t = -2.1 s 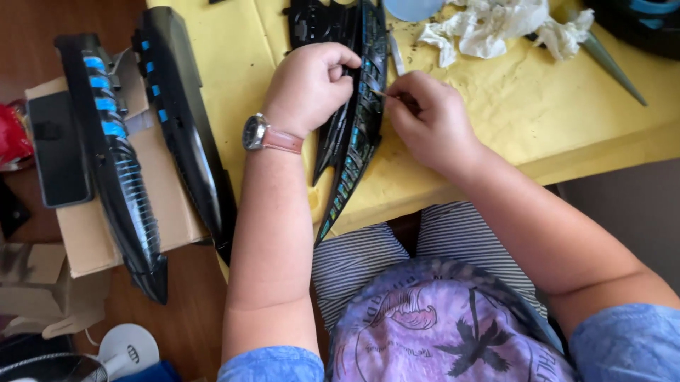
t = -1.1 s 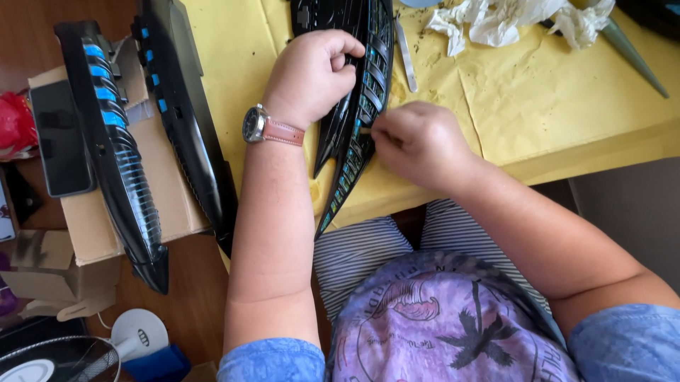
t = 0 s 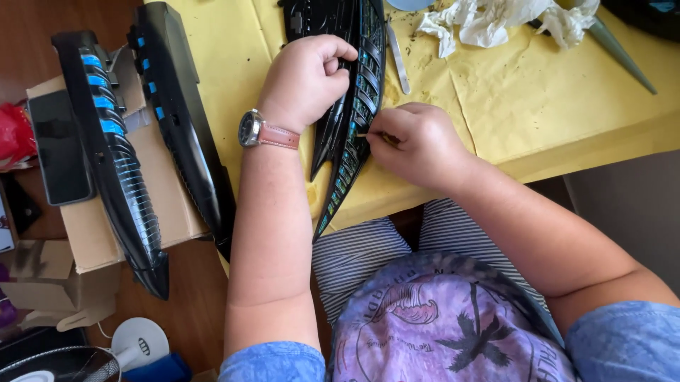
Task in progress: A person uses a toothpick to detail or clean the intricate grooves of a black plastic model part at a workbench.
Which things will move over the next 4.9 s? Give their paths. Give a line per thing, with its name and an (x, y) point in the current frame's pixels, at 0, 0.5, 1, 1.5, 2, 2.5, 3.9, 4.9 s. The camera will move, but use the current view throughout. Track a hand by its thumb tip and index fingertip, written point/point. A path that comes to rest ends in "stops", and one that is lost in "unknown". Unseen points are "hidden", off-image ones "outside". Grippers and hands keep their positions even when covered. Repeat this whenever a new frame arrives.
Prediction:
black wing-shaped model part: (354, 98) (354, 101) (356, 96) (352, 94) (351, 96) (346, 42) (351, 98) (333, 107)
wooden toothpick: (362, 135) (363, 138) (362, 130) (363, 114) (394, 96) hidden (559, 63) (392, 78)
crumpled white tissue: (478, 21) (478, 21) (478, 21) (478, 21) (478, 21) (483, 19) (505, 31) (505, 31)
left hand: (338, 74)/(354, 62) (338, 74)/(357, 61) (337, 75)/(356, 62) (337, 76)/(357, 65) (346, 67)/(353, 64) (413, 59)/(421, 51) (330, 108)/(321, 81) (290, 176)/(293, 159)
right hand: (375, 133)/(380, 138) (376, 130)/(384, 140) (375, 130)/(379, 136) (380, 120)/(381, 125) (412, 102)/(407, 98) (487, 54)/(498, 54) (547, 55)/(544, 44) (413, 78)/(406, 70)

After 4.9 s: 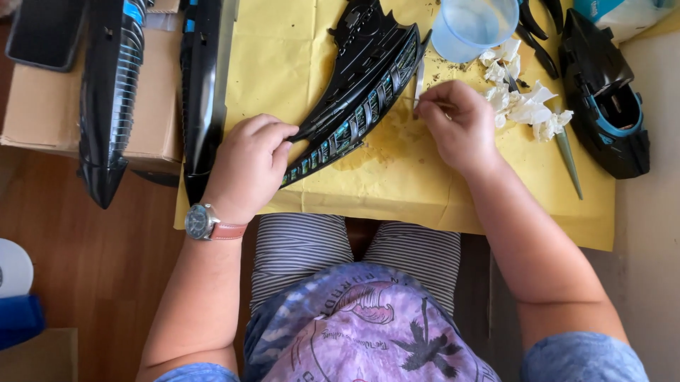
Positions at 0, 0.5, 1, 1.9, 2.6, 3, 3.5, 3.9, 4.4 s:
wooden toothpick: (410, 100) (398, 109) (400, 107) (394, 116) (400, 107) (400, 106) (399, 106) (394, 115) (398, 103)
left hand: (288, 142)/(298, 128) (324, 90)/(366, 74) (332, 92)/(353, 86) stops
right hand: (426, 107)/(424, 98) (419, 110)/(411, 112) (416, 114)/(410, 119) (416, 117)/(408, 120) (418, 112)/(411, 115) stops

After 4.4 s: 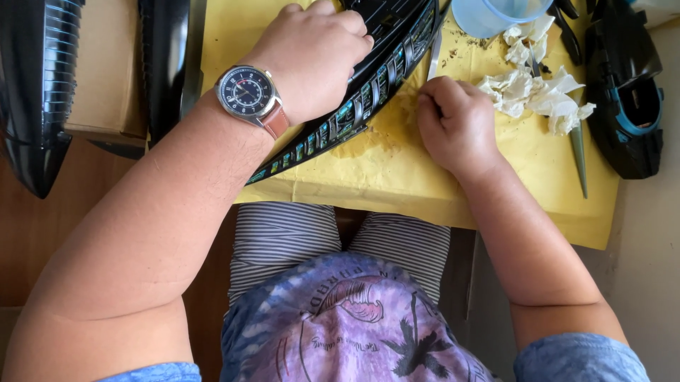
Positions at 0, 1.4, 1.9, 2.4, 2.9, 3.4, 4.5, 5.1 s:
black wing-shaped model part: (371, 77) (372, 77) (372, 80) (374, 81) (376, 65) stops
wooden toothpick: (412, 87) (400, 103) (396, 102) (396, 100) (448, 54) (430, 66) (418, 93) (417, 93)
left hand: (339, 64)/(361, 64) (343, 66)/(360, 64) (341, 67)/(357, 67) (342, 67)/(364, 63) (338, 66)/(364, 53) (325, 67)/(352, 62) (310, 68)/(328, 88) (309, 70)/(328, 87)
right hand: (432, 97)/(427, 100) (417, 112)/(414, 115) (418, 107)/(413, 114) (414, 112)/(410, 117) (465, 64)/(459, 62) (447, 81)/(443, 80) (439, 88)/(433, 94) (439, 88)/(427, 99)

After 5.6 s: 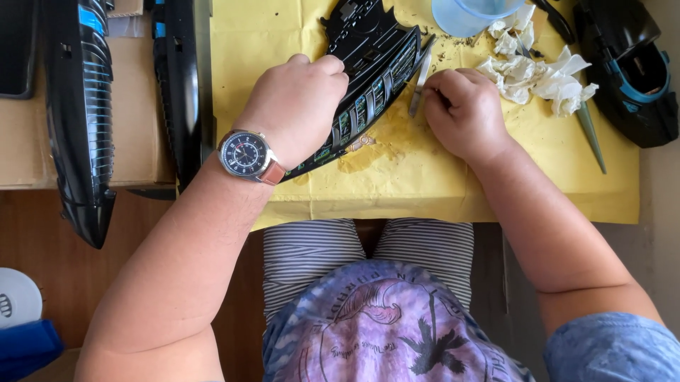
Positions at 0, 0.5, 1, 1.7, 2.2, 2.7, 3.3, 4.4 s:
black wing-shaped model part: (362, 83) (364, 82) (363, 81) (368, 82) (372, 88) (383, 84) (380, 87) (369, 92)
wooden toothpick: (419, 87) (419, 80) (426, 67) (419, 62) (422, 38) (420, 52) (417, 68) (407, 65)
left hand: (305, 93)/(323, 108) (304, 94)/(323, 107) (303, 95)/(324, 108) (313, 96)/(329, 105) (309, 95)/(326, 104) (300, 108)/(317, 114) (299, 108)/(316, 109) (318, 95)/(333, 96)
right hand: (432, 91)/(427, 93) (441, 84)/(433, 88) (441, 75)/(432, 73) (439, 70)/(427, 71) (442, 50)/(452, 59) unknown

